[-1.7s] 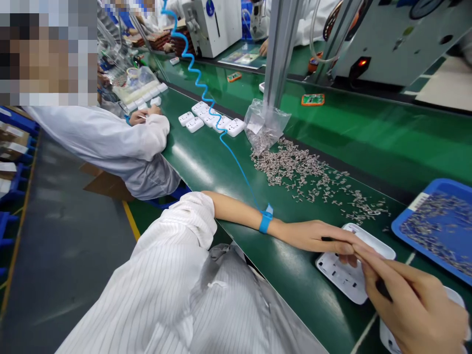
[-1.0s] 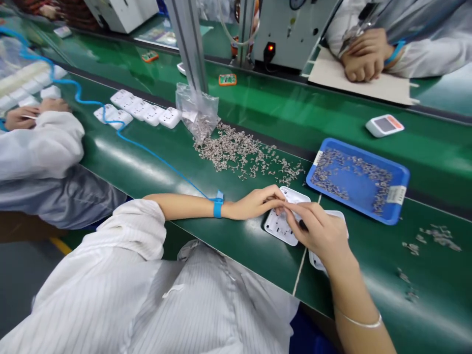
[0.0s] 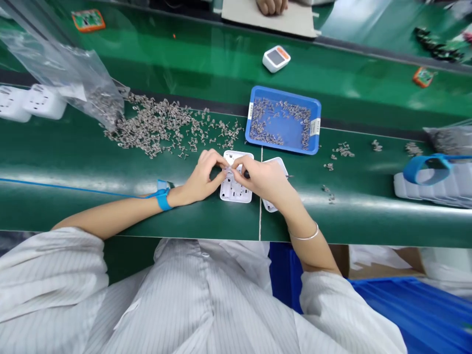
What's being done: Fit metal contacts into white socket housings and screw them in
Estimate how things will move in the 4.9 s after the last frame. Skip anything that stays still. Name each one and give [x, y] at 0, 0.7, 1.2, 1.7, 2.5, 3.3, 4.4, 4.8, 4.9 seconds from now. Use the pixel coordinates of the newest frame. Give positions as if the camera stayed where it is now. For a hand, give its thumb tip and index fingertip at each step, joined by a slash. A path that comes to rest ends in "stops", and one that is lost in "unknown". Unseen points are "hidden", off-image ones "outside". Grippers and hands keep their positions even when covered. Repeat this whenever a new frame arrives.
white socket housing: [237, 188] [235, 193] [234, 192] [237, 192] [238, 189] [238, 191] [225, 184] stops
white socket housing: [277, 166] [277, 166] [277, 166] [277, 166] [277, 166] [277, 166] [274, 175] [270, 175] [269, 175]
black screwdriver: [247, 174] [238, 183] [239, 184] [246, 181] hidden [292, 140] [281, 165] stops
small metal contact: [229, 168] [228, 184] [228, 184] [231, 182] hidden hidden hidden hidden hidden
small metal contact: hidden hidden hidden hidden hidden [279, 138] [263, 165] stops
left hand: [228, 172]/[226, 172] [228, 188]/[238, 167] [229, 189]/[239, 169] [234, 190]/[238, 170] [231, 184]/[237, 171] [231, 184]/[236, 174] [261, 191]/[264, 190] stops
right hand: [233, 172]/[235, 169] [233, 181]/[234, 179] [233, 182]/[235, 181] [235, 178]/[237, 177] [288, 134]/[283, 131] [281, 137]/[284, 139] [266, 166]/[266, 168] stops

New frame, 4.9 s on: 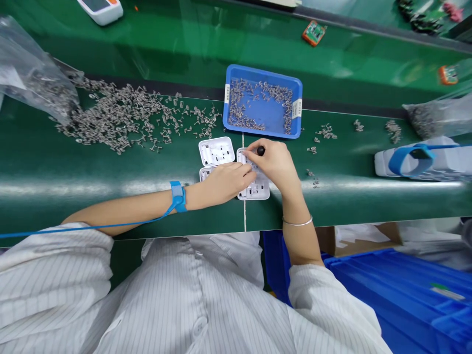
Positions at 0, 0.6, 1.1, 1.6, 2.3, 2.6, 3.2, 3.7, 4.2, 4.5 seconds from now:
black screwdriver: [261, 150] [260, 152] [258, 155] [260, 159] [296, 127] [295, 125] [294, 124] [293, 121] [286, 164] [280, 179]
small metal contact: hidden hidden hidden hidden hidden hidden [283, 128] [282, 125] [262, 146] [257, 164]
left hand: [241, 178]/[246, 179] [242, 178]/[245, 180] [241, 178]/[242, 181] [242, 178]/[243, 180] [240, 178]/[244, 181] [239, 178]/[244, 181] [238, 178]/[244, 181] [238, 178]/[244, 180] [257, 164]/[260, 145] [256, 168]/[257, 172]
right hand: [246, 152]/[247, 154] [246, 154]/[246, 155] [246, 154]/[245, 156] [252, 155]/[245, 154] [286, 127]/[287, 127] [285, 127]/[285, 127] [285, 128]/[286, 128] [288, 125]/[286, 126] [269, 148]/[260, 145] [262, 167]/[255, 163]

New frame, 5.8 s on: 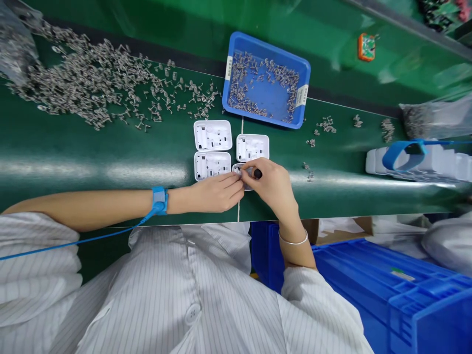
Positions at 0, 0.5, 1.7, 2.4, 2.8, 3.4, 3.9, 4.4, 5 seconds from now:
black screwdriver: [257, 173] [252, 189] [263, 152] [256, 156] [255, 142] [258, 150] [254, 158] [285, 113] [268, 114]
left hand: [240, 193]/[242, 188] [242, 193]/[242, 189] [247, 185]/[249, 160] [241, 181]/[247, 160] stops
right hand: [245, 171]/[242, 170] [250, 179]/[240, 170] [251, 146]/[245, 139] [254, 147]/[239, 140] [246, 136]/[240, 139] [250, 142]/[240, 140] [256, 149]/[246, 147] [310, 60]/[303, 98] [271, 66]/[286, 98]

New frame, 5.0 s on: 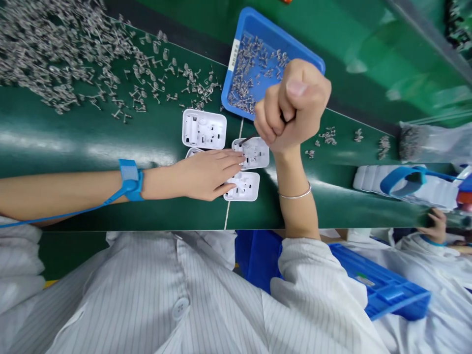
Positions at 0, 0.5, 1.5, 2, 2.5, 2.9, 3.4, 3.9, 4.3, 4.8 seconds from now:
white socket housing: [195, 152] [195, 152] [195, 152] [195, 152] [195, 152] [195, 152] [195, 152] [195, 152] [211, 160] [212, 161]
white socket housing: [251, 153] [252, 152] [248, 155] [241, 152] stops
black screwdriver: [271, 128] [283, 114] [265, 136] [283, 159] [278, 171] [259, 180] [258, 177] [272, 167] [196, 114] [188, 117]
left hand: [234, 185]/[242, 166] [234, 186]/[241, 168] [232, 184]/[240, 168] [229, 213]/[231, 201] [231, 209]/[229, 201] [230, 209]/[229, 202] [231, 210]/[229, 202] [211, 205]/[217, 193] [200, 192]/[207, 182] [199, 189]/[207, 182]
right hand: [284, 72]/[295, 112] [310, 55]/[308, 94] [261, 90]/[267, 118] [310, 90]/[287, 138] [299, 128]/[294, 156] [270, 161]/[270, 174] [268, 157]/[268, 168] [271, 126]/[268, 148] unknown

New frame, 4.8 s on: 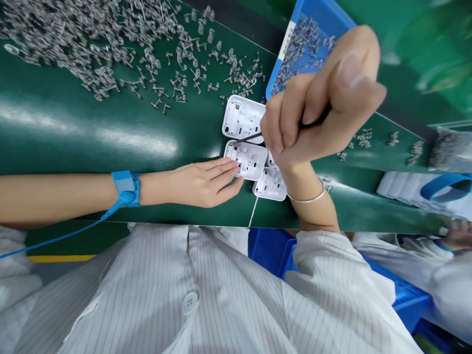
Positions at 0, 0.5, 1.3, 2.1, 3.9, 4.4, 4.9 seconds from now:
white socket housing: [243, 119] [243, 119] [248, 123] [249, 123] outside hidden hidden
white socket housing: [246, 160] [244, 161] [248, 162] [248, 162] outside hidden hidden
black screwdriver: [294, 126] [273, 132] [298, 46] [298, 57] [315, 180] [289, 187] [289, 189]
left hand: [231, 188]/[239, 181] [228, 186]/[241, 184] [242, 176]/[250, 140] [243, 178]/[251, 141] unknown

